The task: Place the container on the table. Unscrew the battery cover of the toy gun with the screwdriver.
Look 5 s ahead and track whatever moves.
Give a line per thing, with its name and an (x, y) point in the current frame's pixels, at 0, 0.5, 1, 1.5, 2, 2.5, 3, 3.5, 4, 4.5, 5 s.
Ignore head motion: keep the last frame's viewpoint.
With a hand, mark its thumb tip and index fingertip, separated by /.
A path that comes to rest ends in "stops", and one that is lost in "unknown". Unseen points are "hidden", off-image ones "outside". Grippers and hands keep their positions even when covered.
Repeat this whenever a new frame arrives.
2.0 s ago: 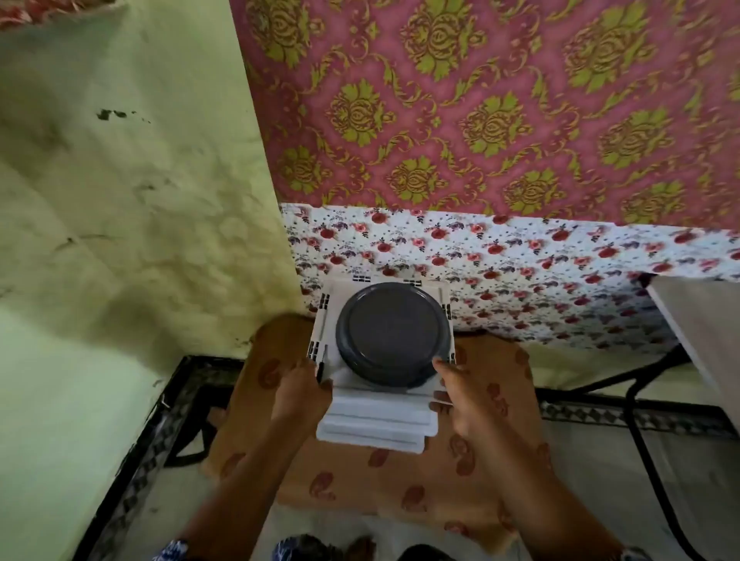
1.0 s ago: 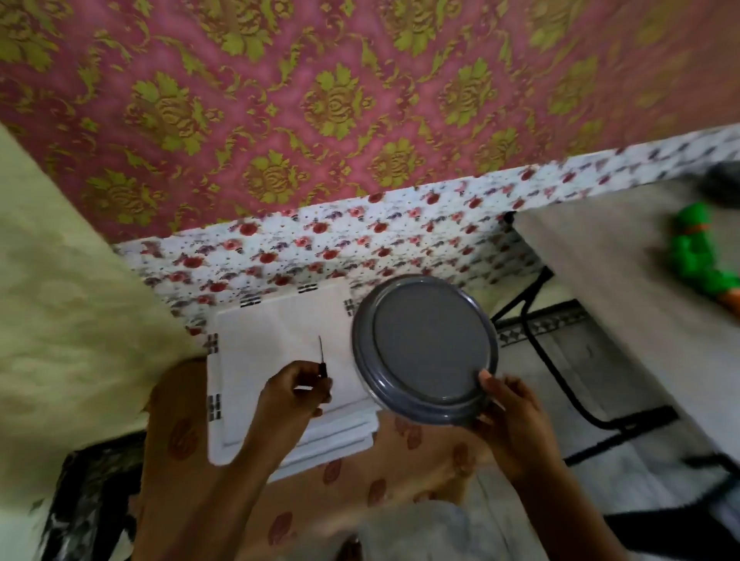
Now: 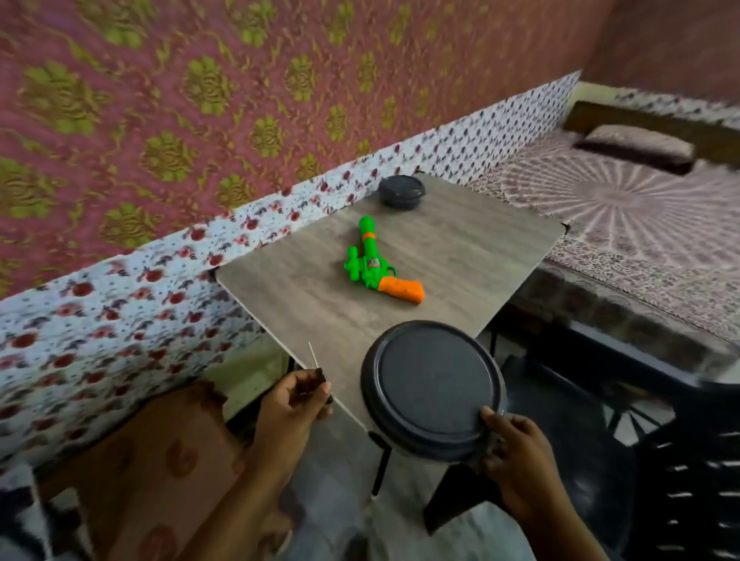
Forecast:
large round dark grey container: (432, 390) (413, 298) (393, 253) (419, 239) (449, 219) stops
small black-handled screwdriver: (319, 372) (330, 283) (315, 251) (349, 236) (404, 222) (410, 227) (377, 234) (378, 245) (404, 248) (413, 247) (412, 240)
left hand: (326, 383)/(327, 379) (335, 291)/(336, 285) (320, 257)/(321, 251) (355, 243)/(354, 235) (408, 229)/(411, 221) (413, 229)/(409, 225) (377, 236)/(378, 230) (378, 246)/(377, 243) (402, 249)/(403, 246) (402, 251)/(387, 256) (396, 273)/(396, 287)
right hand: (478, 413)/(488, 422) (446, 301)/(455, 306) (425, 247)/(429, 248) (447, 229)/(453, 230) (476, 211)/(479, 213) (484, 224)/(485, 224) (406, 241)/(410, 239) (392, 251)/(397, 252) (409, 233)/(404, 259) (412, 243)/(417, 247) (412, 236)/(412, 241)

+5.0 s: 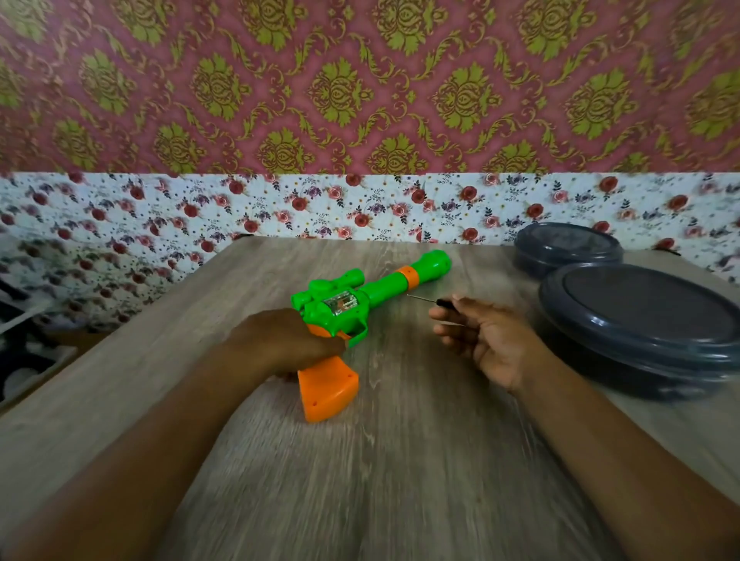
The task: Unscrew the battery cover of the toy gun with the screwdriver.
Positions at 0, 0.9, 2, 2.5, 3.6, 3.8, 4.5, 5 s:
small black-handled screwdriver: (439, 302) (416, 296) (367, 340) (369, 338) (378, 340) stops
green and orange toy gun: (345, 312) (362, 277) (365, 273) (362, 277) (371, 275) stops
left hand: (348, 337)/(310, 357) (280, 276)/(336, 289) (283, 280)/(327, 280) (301, 274)/(338, 283) (307, 268)/(339, 277) (307, 271)/(331, 274) (317, 280)/(350, 283) (312, 277)/(350, 280)
right hand: (447, 295)/(436, 303) (427, 282)/(415, 296) (371, 333)/(368, 341) (370, 331)/(370, 348) (380, 332)/(389, 343) (375, 332)/(378, 341) (373, 336)/(376, 343) (372, 323)/(380, 335)

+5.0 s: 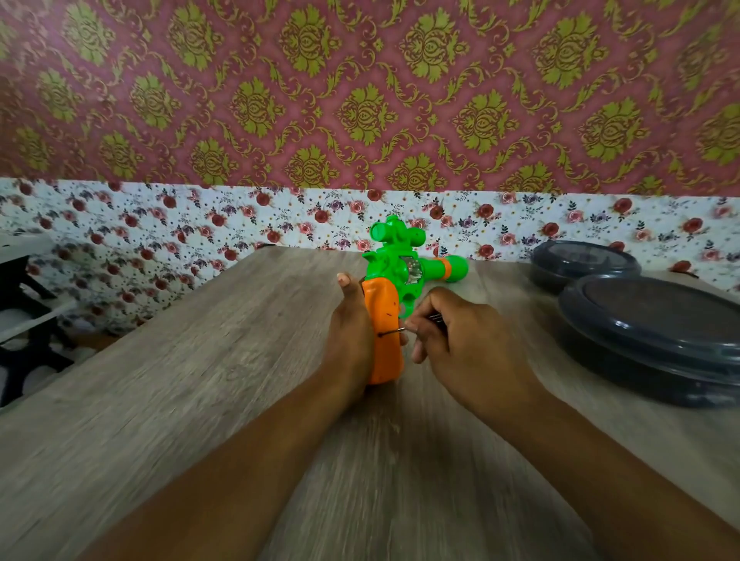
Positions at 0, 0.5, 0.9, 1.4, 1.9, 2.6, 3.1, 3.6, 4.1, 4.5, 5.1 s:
left hand: (343, 270)/(375, 280) (338, 269)/(378, 284) (341, 270)/(372, 282) (350, 269)/(372, 278) (346, 274)/(367, 277) (351, 275)/(370, 277) (346, 273)/(386, 295) (352, 255)/(370, 277) (346, 273)/(370, 282) (345, 272)/(365, 277) (347, 257)/(370, 273)
right hand: (402, 311)/(409, 324) (400, 319)/(413, 331) (400, 335)/(410, 337) (402, 314)/(423, 342) (398, 332)/(408, 335) (402, 324)/(423, 342) (399, 333)/(410, 337) (402, 321)/(419, 343) (403, 311)/(412, 334) (405, 327)/(411, 334) (406, 317)/(420, 331)

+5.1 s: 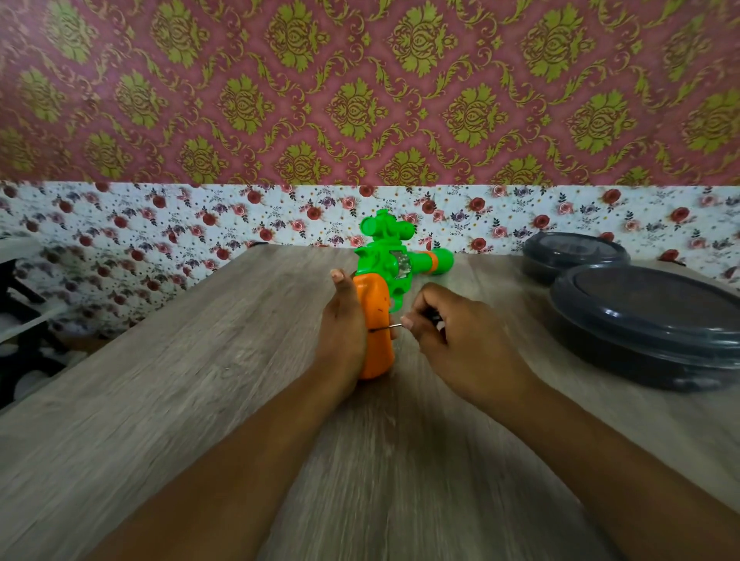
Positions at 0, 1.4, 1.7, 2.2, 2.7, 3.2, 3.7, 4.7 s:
left hand: (338, 252)/(363, 268) (336, 271)/(367, 279) (337, 256)/(377, 277) (334, 269)/(374, 283) (333, 270)/(371, 282) (339, 265)/(360, 276) (344, 260)/(389, 280) (335, 271)/(373, 283)
right hand: (399, 310)/(413, 324) (399, 312)/(400, 316) (403, 305)/(415, 324) (395, 314)/(396, 324) (397, 320)/(396, 327) (403, 306)/(412, 334) (406, 293)/(419, 316) (399, 307)/(417, 318)

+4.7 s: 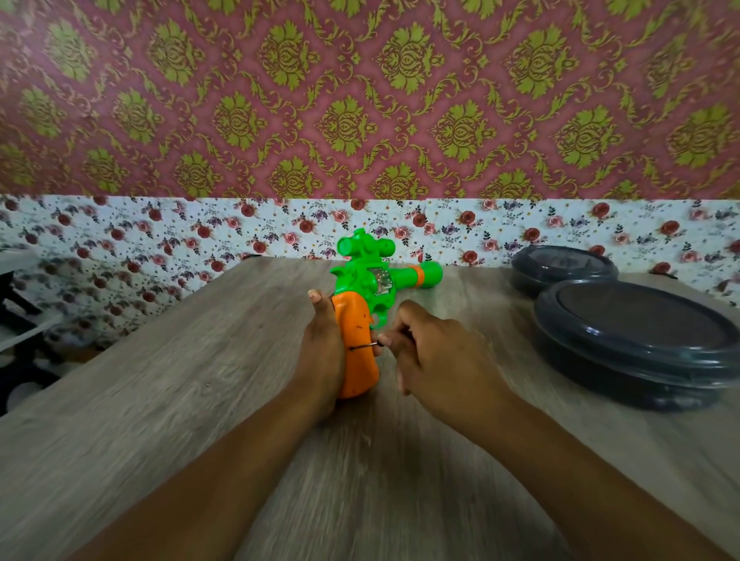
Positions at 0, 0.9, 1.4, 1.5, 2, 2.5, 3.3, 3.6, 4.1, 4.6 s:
right hand: (373, 325)/(392, 337) (371, 338)/(379, 348) (369, 335)/(380, 342) (369, 339)/(376, 343) (372, 337)/(388, 359) (379, 326)/(388, 357) (376, 333)/(388, 346) (378, 339)/(378, 344) (377, 340)/(380, 345) (371, 336)/(381, 344)

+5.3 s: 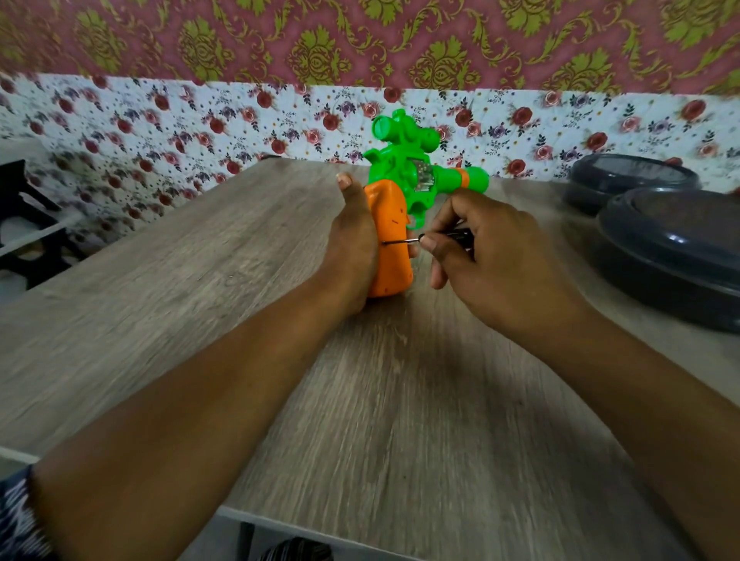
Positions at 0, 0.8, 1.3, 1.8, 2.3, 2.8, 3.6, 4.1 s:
left hand: (341, 172)/(389, 190) (344, 171)/(382, 188) (346, 172)/(393, 192) (346, 169)/(394, 196) (346, 174)/(387, 191) (348, 174)/(396, 199) (344, 177)/(394, 200) (347, 174)/(401, 201)

